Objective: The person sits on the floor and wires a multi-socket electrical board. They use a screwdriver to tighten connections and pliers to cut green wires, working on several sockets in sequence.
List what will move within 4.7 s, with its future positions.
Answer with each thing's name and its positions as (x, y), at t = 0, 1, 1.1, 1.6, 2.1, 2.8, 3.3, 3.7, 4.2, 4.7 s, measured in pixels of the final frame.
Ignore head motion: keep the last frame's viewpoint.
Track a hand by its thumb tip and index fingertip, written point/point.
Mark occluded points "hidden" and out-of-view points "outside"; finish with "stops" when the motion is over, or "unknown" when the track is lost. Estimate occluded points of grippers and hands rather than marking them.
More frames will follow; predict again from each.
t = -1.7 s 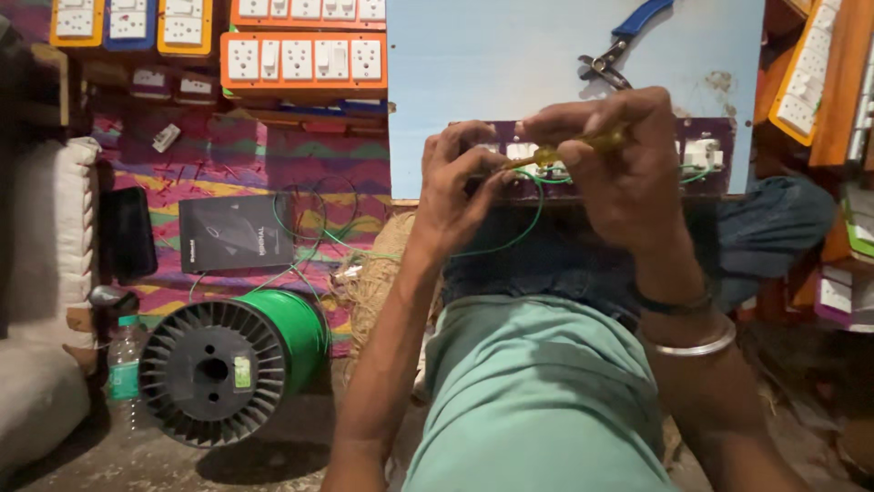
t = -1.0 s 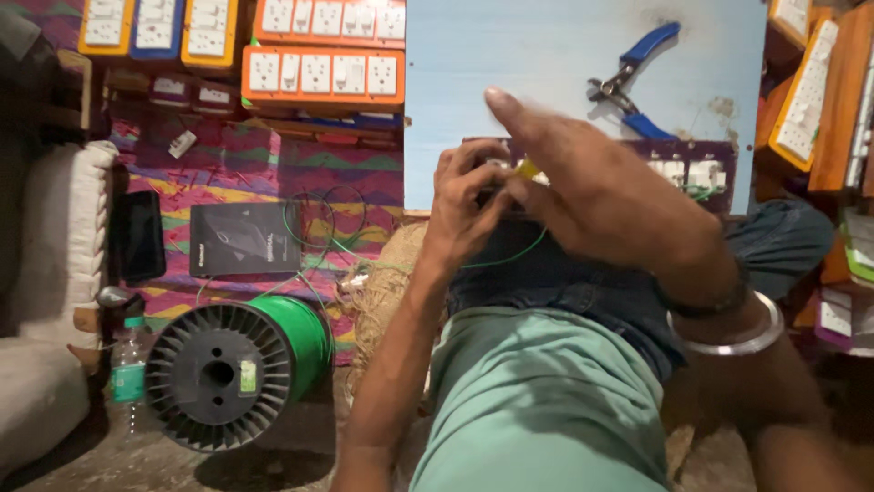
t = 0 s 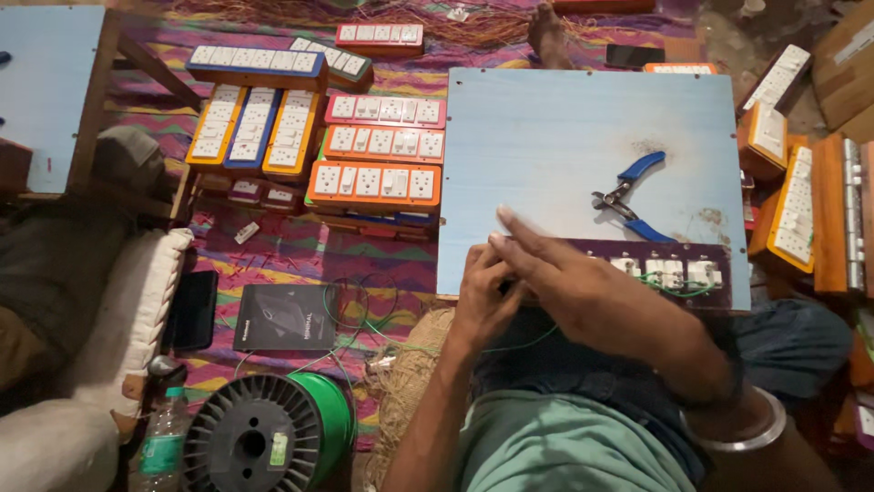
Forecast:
yellow screwdriver: hidden hidden hidden hidden hidden hidden (545, 256) (601, 363) (682, 389) (756, 297)
green wire: (537, 339) (523, 347) (530, 340) (518, 344) (542, 326) (531, 327) (528, 329) (553, 322) (594, 326) (666, 314)
left hand: (530, 277)/(527, 260) (526, 280)/(530, 259) (531, 285)/(531, 267) (530, 286)/(526, 254) (529, 275)/(523, 263) (529, 271)/(523, 260) (532, 271)/(521, 255) (526, 271)/(523, 264) (511, 264)/(508, 258) (681, 227)/(662, 224)
right hand: (528, 287)/(499, 222) (531, 282)/(510, 204) (531, 275)/(518, 195) (537, 289)/(491, 246) (547, 261)/(538, 194) (530, 255)/(532, 202) (543, 262)/(533, 230) (558, 366)/(559, 344) (646, 391)/(633, 395) (709, 272)/(704, 264)

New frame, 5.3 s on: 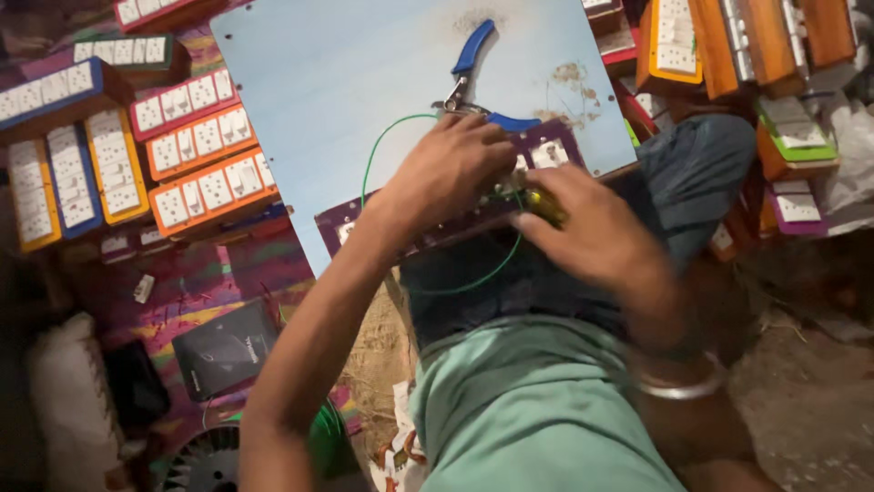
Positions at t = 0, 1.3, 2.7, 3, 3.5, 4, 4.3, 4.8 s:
yellow screwdriver: (542, 204) (434, 154) (434, 154) (434, 154) (434, 154) (434, 154) (433, 158) (516, 101)
blue-handled cutting pliers: (464, 93) (464, 93) (513, 254) (522, 257) (530, 240) (470, 40) (501, 97) (501, 97)
green wire: (389, 131) (352, 170) (356, 165) (369, 165) (376, 177) (353, 165) stops
left hand: (504, 175)/(503, 165) (472, 215)/(471, 201) (454, 221)/(450, 210) (465, 227)/(460, 214) (477, 225)/(441, 231) (433, 171)/(424, 158) (462, 186)/(460, 171) (479, 193)/(473, 185)
right hand: (515, 214)/(526, 172) (473, 126)/(465, 8) (498, 273)/(486, 206) (510, 276)/(493, 214) (518, 249)/(517, 200) (461, 78)/(464, 28) (440, 150)/(441, 137) (512, 108)/(515, 95)

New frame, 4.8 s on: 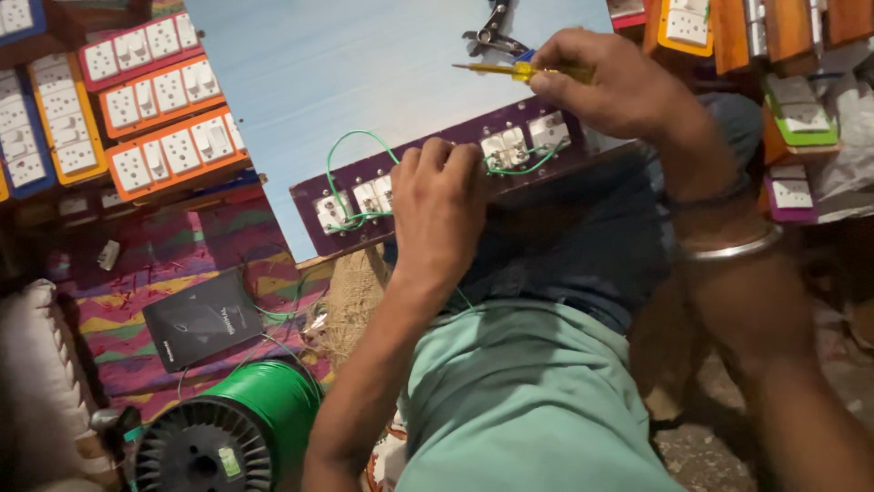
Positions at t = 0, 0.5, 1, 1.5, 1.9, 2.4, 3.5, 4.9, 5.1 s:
yellow screwdriver: (527, 71) (527, 67) (521, 70) (556, 50) (561, 141) (527, 153) (515, 149) (500, 150) (506, 143)
left hand: (483, 170)/(477, 161) (480, 163)/(476, 155) (479, 172)/(466, 161) (479, 165)/(474, 155) (515, 157)/(482, 149) (502, 151)/(482, 150) stops
right hand: (522, 79)/(523, 66) (521, 80)/(520, 69) (510, 78)/(511, 69) (547, 61)/(558, 24) (569, 140)/(590, 108) (546, 142)/(551, 121) (542, 141)/(547, 96) (527, 138)/(514, 93) (519, 138)/(537, 75)

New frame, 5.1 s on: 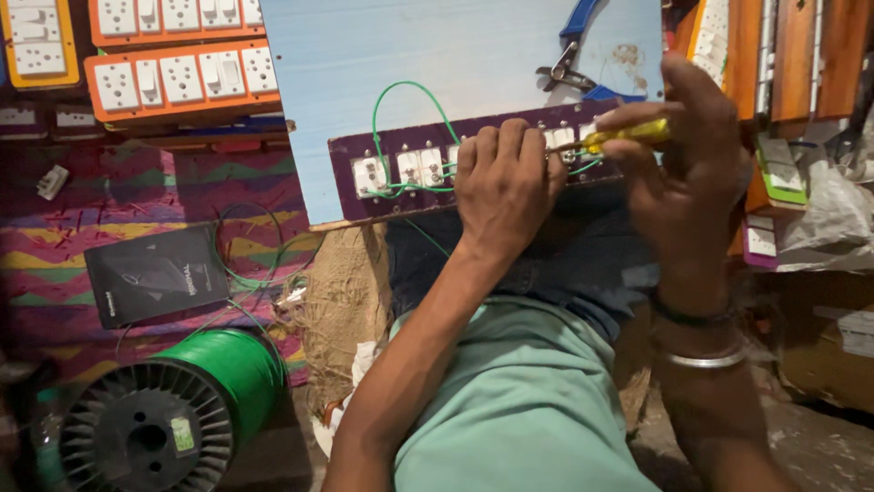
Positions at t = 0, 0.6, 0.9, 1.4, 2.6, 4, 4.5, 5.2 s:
yellow screwdriver: (617, 137) (603, 135) (649, 139) (727, 129) hidden hidden (704, 106) (733, 153)
left hand: (549, 148)/(534, 143) (555, 164)/(542, 145) (529, 160)/(528, 141) (524, 156)/(522, 135) (554, 148)/(547, 124) (557, 142)/(547, 132) (555, 139)/(546, 133) (556, 142)/(541, 91)
right hand: (610, 136)/(650, 77) (599, 136)/(614, 80) (603, 141)/(620, 86) (594, 135)/(613, 89) (584, 154)/(572, 73) (594, 134)/(615, 15) (585, 117)/(600, 66) (638, 162)/(717, 69)

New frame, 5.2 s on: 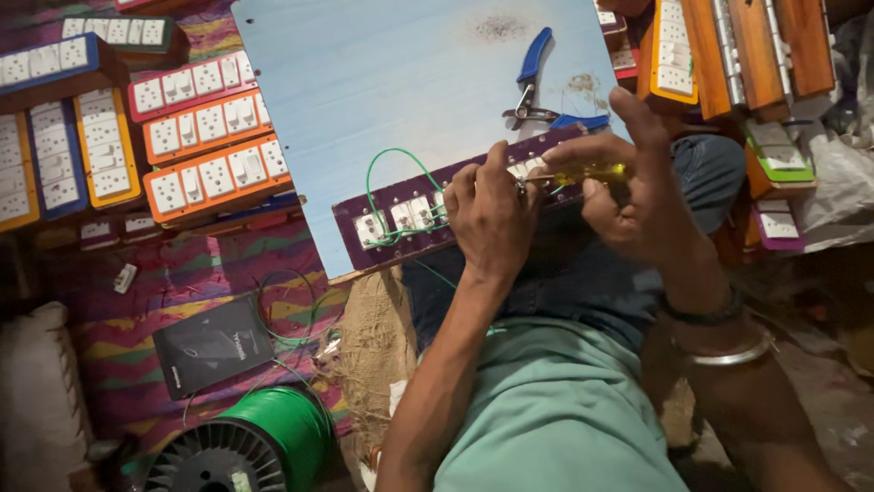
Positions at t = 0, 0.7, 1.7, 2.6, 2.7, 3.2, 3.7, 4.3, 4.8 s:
yellow screwdriver: (579, 174) (560, 169) (537, 131) (456, 168) stops
purple multi-socket panel: (467, 198) (467, 198) (447, 197) (508, 177) (600, 200) (578, 227) (556, 241) (566, 216) (593, 206)
green wire: (391, 150) (389, 150) (355, 151) (380, 186) (454, 216) (488, 277) (560, 386) (456, 321) (491, 301)
left hand: (530, 179)/(502, 143) (528, 180)/(498, 140) (384, 254)/(271, 202) (448, 291)/(362, 245) (523, 332)/(447, 267) (458, 326)/(463, 319) (542, 430)/(542, 436) (465, 328)/(458, 284) (484, 331)/(489, 310)
right hand: (593, 183)/(618, 103) (575, 179)/(560, 105) (543, 123)/(560, 71) (512, 273)/(493, 230) (564, 244)/(512, 199) (645, 263)/(518, 182) (642, 273)/(508, 218) (629, 234)/(517, 204) (647, 198)/(548, 197)

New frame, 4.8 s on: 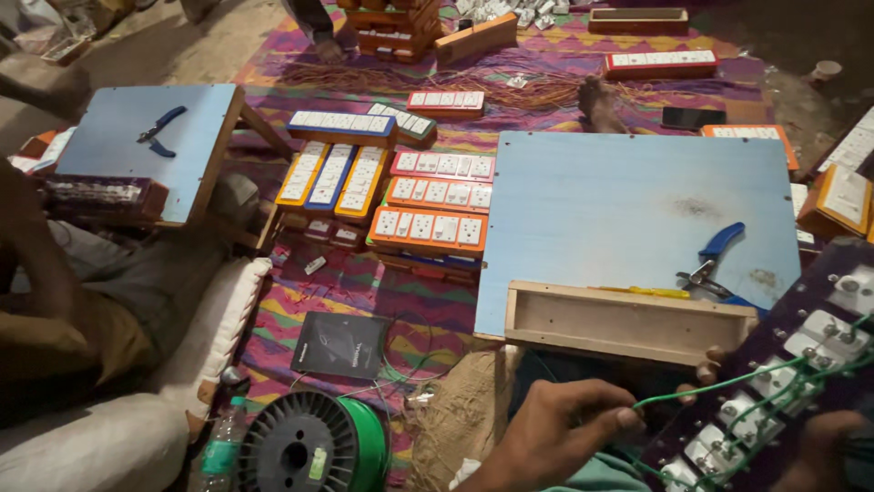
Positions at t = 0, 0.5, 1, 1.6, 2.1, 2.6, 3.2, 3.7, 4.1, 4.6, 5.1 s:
purple multi-socket panel: (776, 383) (725, 366) (764, 384) outside outside outside (685, 491) (676, 456) (650, 384) (655, 375) (647, 362)
green wire: (647, 402) (721, 414) (743, 426) hidden hidden hidden hidden (635, 367) (648, 349) hidden hidden
left hand: (627, 429)/(636, 416) (680, 491)/(682, 476) (717, 491)/(726, 464) (657, 456)/(670, 435) (636, 425)/(649, 407) (642, 417)/(657, 403) (618, 442)/(631, 431) (607, 394)/(644, 377) (604, 346)/(633, 325) (612, 339)/(637, 325) (617, 333)/(647, 325)
right hand: (845, 396)/(724, 357) (759, 385)/(696, 358) (710, 440)/(739, 421) outside outside outside outside/(660, 431) (636, 463)/(604, 423) (629, 390)/(596, 365) (635, 381)/(600, 351) (635, 368)/(606, 339)

